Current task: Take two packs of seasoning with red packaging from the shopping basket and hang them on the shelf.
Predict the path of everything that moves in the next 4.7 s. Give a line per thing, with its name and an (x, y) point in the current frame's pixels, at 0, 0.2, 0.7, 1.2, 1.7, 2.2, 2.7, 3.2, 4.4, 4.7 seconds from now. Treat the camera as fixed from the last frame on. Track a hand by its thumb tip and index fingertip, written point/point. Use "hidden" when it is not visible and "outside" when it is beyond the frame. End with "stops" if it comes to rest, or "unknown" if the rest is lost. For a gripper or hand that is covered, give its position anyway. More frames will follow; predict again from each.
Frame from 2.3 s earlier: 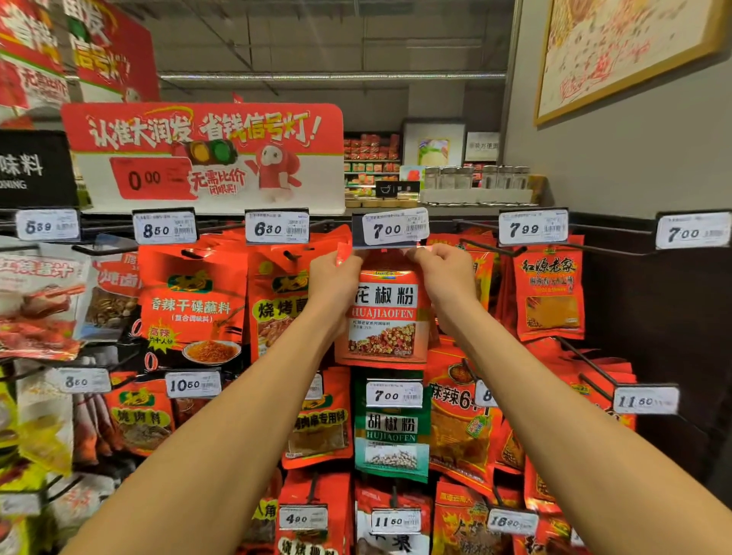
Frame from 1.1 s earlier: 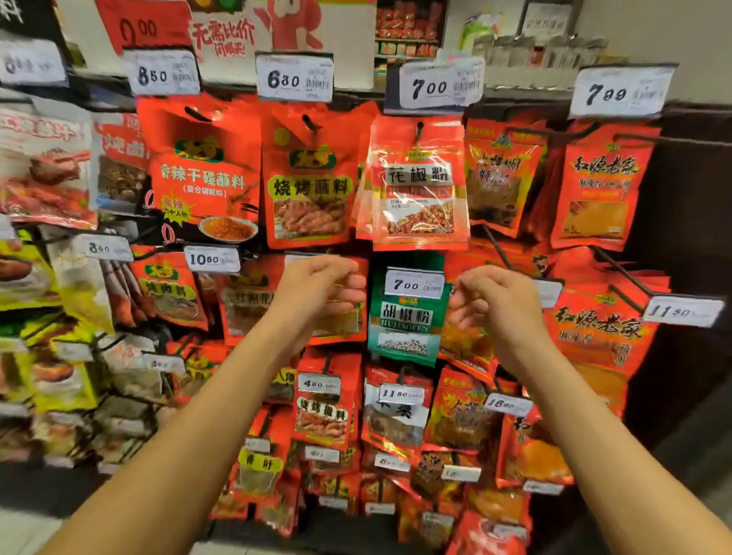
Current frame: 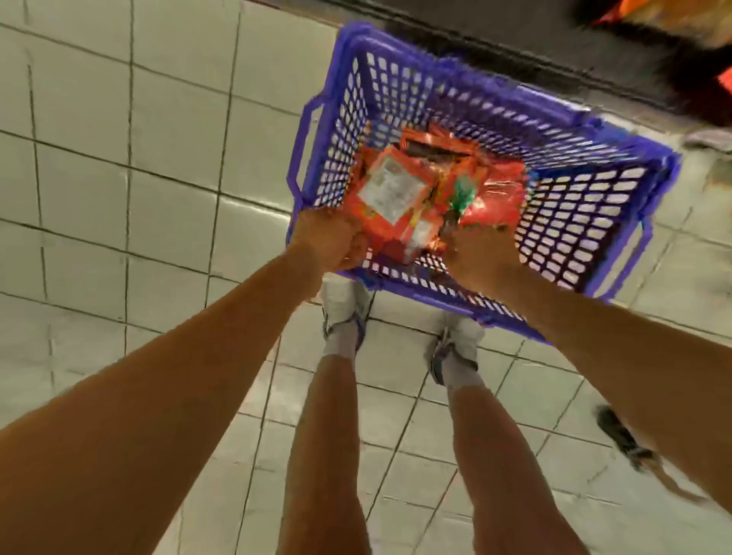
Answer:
red Huajiaofen pepper powder pack: (389, 192) (384, 194) (393, 182) (371, 198) (456, 136) hidden hidden hidden hidden hidden
red Huajiaofen pepper powder pack: hidden hidden hidden (407, 167) (544, 188) hidden hidden hidden hidden hidden
left hand: (357, 227)/(362, 231) (354, 221)/(364, 225) (355, 219)/(363, 223) (353, 217)/(361, 220) (425, 113)/(428, 118) unknown
right hand: (448, 248)/(447, 241) (420, 245)/(395, 205) (419, 228)/(394, 192) (400, 203)/(386, 189) (506, 127)/(498, 131) unknown

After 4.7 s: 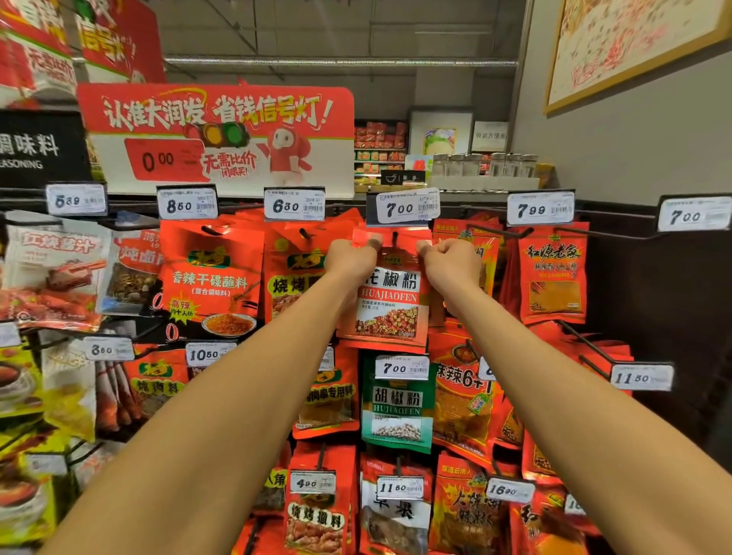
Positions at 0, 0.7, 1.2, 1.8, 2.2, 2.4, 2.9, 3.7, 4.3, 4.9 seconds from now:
left hand: (379, 234)/(376, 249) (382, 288)/(362, 282) (362, 288)/(359, 278) outside outside outside outside outside outside outside
right hand: (421, 240)/(429, 262) (415, 262)/(433, 282) (441, 283)/(432, 290) outside outside outside outside outside outside outside

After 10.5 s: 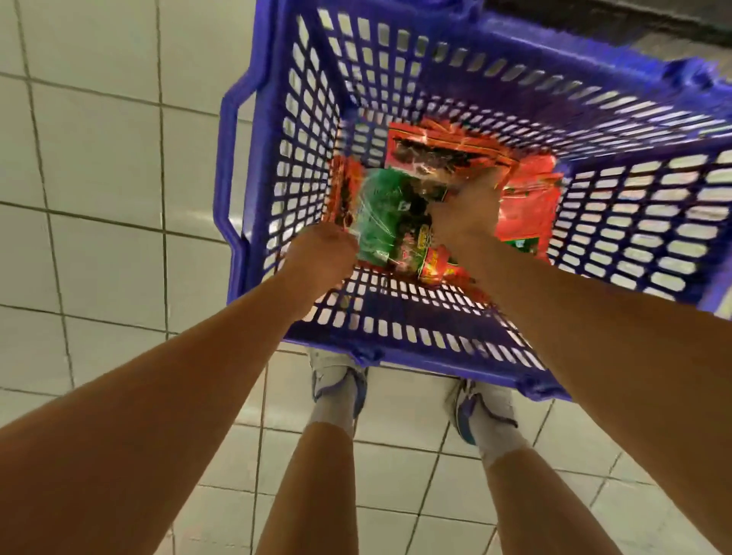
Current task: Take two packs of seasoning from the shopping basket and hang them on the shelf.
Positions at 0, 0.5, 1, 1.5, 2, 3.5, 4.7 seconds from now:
red chili powder pack with green back: (391, 221) (425, 212) (394, 157) (383, 136) hidden hidden hidden
red chili powder pack with green back: hidden hidden (409, 242) (563, 193) hidden hidden hidden
left hand: (349, 246)/(353, 246) (384, 210)/(375, 194) (346, 166)/(345, 148) (340, 138)/(334, 119) unknown
right hand: (435, 206)/(483, 177) (476, 177)/(466, 182) (472, 249)/(419, 211) (603, 195)/(587, 205) unknown

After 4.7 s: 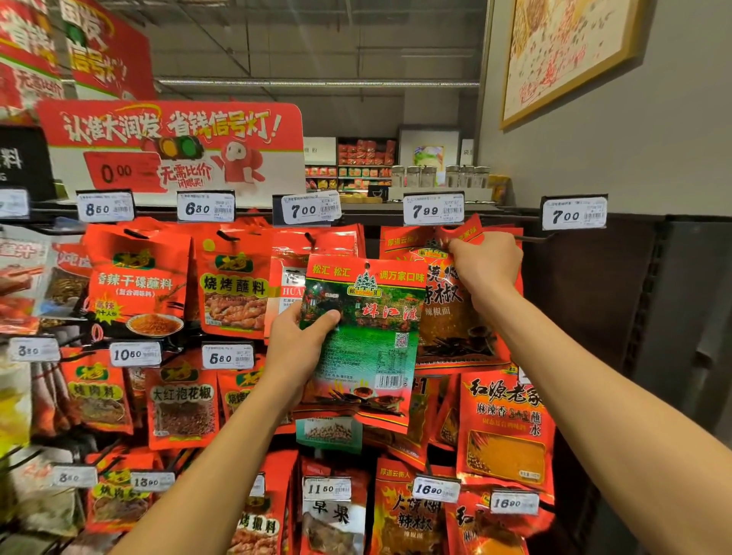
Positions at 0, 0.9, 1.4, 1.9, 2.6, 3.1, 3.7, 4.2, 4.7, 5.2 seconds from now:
red chili powder pack with green back: (361, 339) (386, 331) (387, 324) (413, 320) (426, 304) (430, 299) (430, 293) (429, 302) (411, 271) (411, 276)
red chili powder pack with green back: (446, 300) (458, 303) (433, 266) (412, 234) hidden hidden hidden hidden hidden hidden
left hand: (338, 311)/(332, 303) (363, 306)/(344, 289) (365, 296)/(342, 282) (386, 292)/(390, 293) (391, 231)/(406, 251) (397, 232)/(402, 257) (405, 228)/(399, 248) (399, 267)/(399, 284) (389, 246)/(377, 252) (400, 258)/(402, 261)
right hand: (450, 234)/(454, 257) (435, 244)/(453, 264) unknown

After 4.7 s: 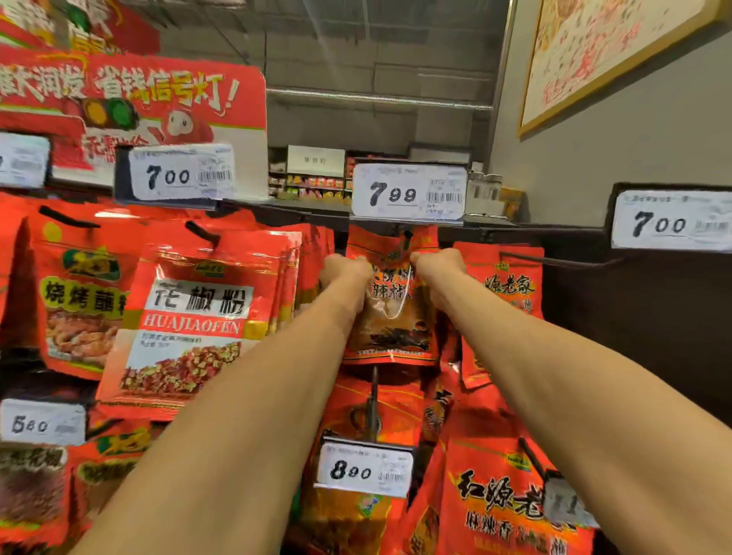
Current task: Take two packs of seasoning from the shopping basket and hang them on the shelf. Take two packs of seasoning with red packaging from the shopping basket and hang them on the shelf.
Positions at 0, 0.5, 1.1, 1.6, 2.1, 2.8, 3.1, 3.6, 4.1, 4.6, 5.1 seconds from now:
red chili powder pack with green back: (391, 295) (382, 304) (330, 335) hidden hidden hidden hidden hidden hidden hidden hidden
left hand: (361, 259)/(346, 266) (366, 276)/(368, 282) outside outside outside outside outside outside outside outside outside
right hand: (410, 253)/(418, 261) (433, 269)/(428, 273) outside outside outside outside outside outside outside outside outside

